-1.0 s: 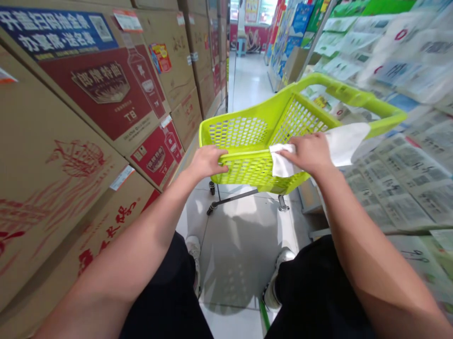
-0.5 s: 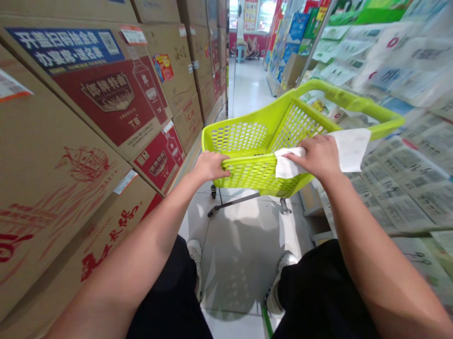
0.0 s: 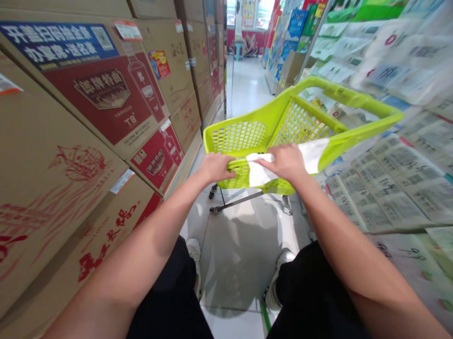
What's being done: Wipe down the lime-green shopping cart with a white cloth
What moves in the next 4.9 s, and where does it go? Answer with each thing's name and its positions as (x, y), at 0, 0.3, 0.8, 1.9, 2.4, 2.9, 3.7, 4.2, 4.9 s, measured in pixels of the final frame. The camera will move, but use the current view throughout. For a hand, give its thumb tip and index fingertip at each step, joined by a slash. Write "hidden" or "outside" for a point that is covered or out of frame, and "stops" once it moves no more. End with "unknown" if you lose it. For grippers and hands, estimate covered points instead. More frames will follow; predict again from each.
lime-green shopping cart: (276, 141) (274, 142) (276, 144) (267, 139) (250, 142) (247, 140) (251, 141) (250, 134) (250, 150)
white cloth: (287, 161) (305, 154) (310, 154) (291, 149) hidden hidden (316, 158) (297, 158) (323, 155)
left hand: (234, 173)/(231, 165) (231, 171)/(229, 164) (230, 170)/(228, 165) (224, 149)/(218, 128) (241, 157)/(244, 142) (238, 149)/(236, 140) (248, 152)/(246, 141) (231, 136)/(231, 140) (210, 108)/(225, 111)
right hand: (256, 160)/(270, 159) (266, 155)/(280, 154) (273, 154)/(288, 152) (274, 133)/(271, 143) unknown

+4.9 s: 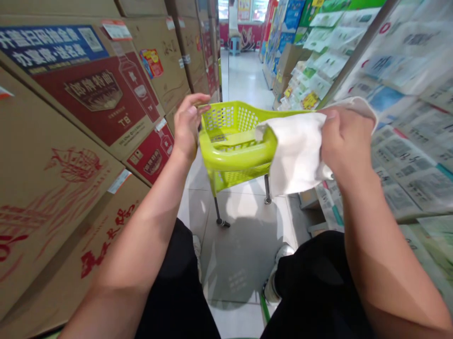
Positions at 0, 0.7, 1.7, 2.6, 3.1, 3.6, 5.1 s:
lime-green shopping cart: (241, 146) (230, 144) (232, 125) (247, 146) (238, 155) (238, 160) (239, 155)
white cloth: (311, 149) (284, 145) (239, 154) (326, 145) (307, 148) (293, 151) (279, 136)
left hand: (194, 106)/(212, 108) (165, 118)/(179, 132) unknown
right hand: (324, 113)/(311, 121) (293, 123)/(293, 129) (268, 153)/(257, 135) (318, 126)/(310, 134) unknown

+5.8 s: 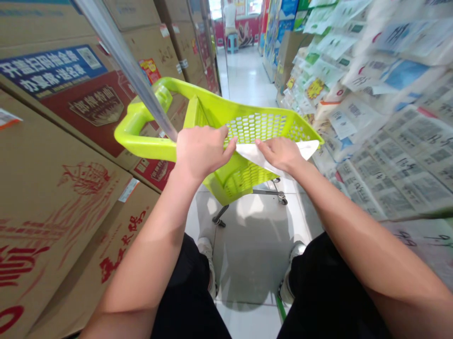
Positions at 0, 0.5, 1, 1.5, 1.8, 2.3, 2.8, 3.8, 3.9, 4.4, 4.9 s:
lime-green shopping cart: (234, 151) (226, 150) (222, 151) (228, 149) (228, 150) (227, 151) (225, 151) (225, 146) (225, 147) (226, 146) (234, 146)
white cloth: (273, 154) (249, 159) (243, 158) (263, 155) (250, 158) (247, 159) (256, 157) (261, 154) (248, 156) (251, 156) (261, 158)
left hand: (234, 139)/(223, 141) (225, 149)/(222, 146) (229, 136)/(219, 137) (235, 140)/(222, 137) (231, 140)/(215, 140) (236, 139)/(218, 122) (233, 140)/(218, 139) (235, 143)/(220, 135) (234, 144)/(218, 138) (236, 146)/(222, 136) (244, 153)/(233, 151)
right hand: (255, 143)/(265, 157) (240, 148)/(238, 146) (246, 132)/(243, 129) (259, 139)/(264, 149) (253, 141)/(256, 152) (239, 143)/(244, 152) (246, 145)/(250, 151) (257, 147)/(258, 146) (241, 157)/(240, 146) (243, 155)/(242, 146) (255, 147)/(257, 152)

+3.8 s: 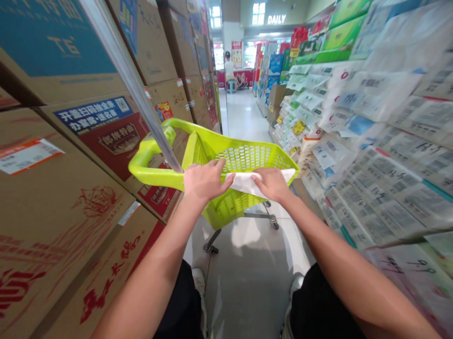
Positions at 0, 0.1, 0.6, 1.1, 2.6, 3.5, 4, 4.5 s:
lime-green shopping cart: (226, 177) (226, 177) (227, 177) (234, 177) (236, 175) (232, 177) stops
white cloth: (256, 183) (245, 184) (248, 185) (256, 186) (272, 182) (249, 187) (257, 186) (257, 191)
left hand: (235, 175)/(222, 167) (234, 175)/(221, 169) (235, 177)/(224, 168) (242, 183)/(233, 180) (242, 177)/(236, 167) (230, 175)/(226, 176) (237, 177)/(232, 166) (243, 186)/(240, 167)
right hand: (252, 177)/(254, 175) (239, 185)/(239, 175) (241, 184)/(240, 175) (251, 177)/(253, 180) (261, 171)/(264, 177) (267, 173)/(267, 179) (247, 170)/(253, 179) (243, 175)/(247, 180)

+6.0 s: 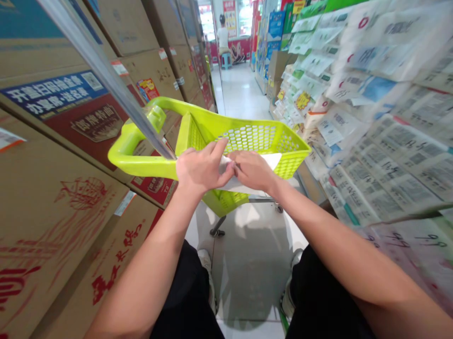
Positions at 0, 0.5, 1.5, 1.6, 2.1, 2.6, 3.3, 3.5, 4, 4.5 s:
lime-green shopping cart: (225, 158) (223, 158) (219, 159) (219, 159) (221, 156) (226, 150) stops
white cloth: (248, 175) (245, 174) (252, 168) (248, 168) (266, 171) (242, 199) (240, 189) (256, 173) (272, 177) (271, 170)
left hand: (232, 165)/(226, 143) (228, 169)/(224, 146) (224, 164)/(220, 148) (221, 163)/(217, 149) (203, 142)/(200, 140) (220, 160)/(218, 159) (211, 159)/(211, 154) (212, 157)/(214, 153) (229, 151)/(225, 142) (228, 157)/(220, 135)
right hand: (231, 162)/(231, 164) (234, 164)/(235, 160) (248, 158)/(248, 156) (249, 160)/(248, 157) (272, 164)/(275, 164) (252, 192)/(265, 201) (255, 169)/(259, 165) (276, 151)/(277, 146) (293, 158)/(297, 150) (287, 145)/(293, 134)

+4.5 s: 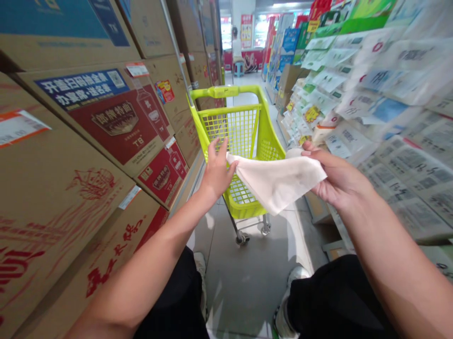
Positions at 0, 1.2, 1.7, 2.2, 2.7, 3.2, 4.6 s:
lime-green shopping cart: (239, 155) (239, 155) (239, 155) (244, 155) (247, 154) (253, 155) (261, 160)
white cloth: (280, 180) (282, 170) (271, 197) (270, 195) (267, 197) (258, 210) (261, 212)
left hand: (237, 163)/(232, 141) (250, 188)/(251, 190) (235, 176)/(226, 154) unknown

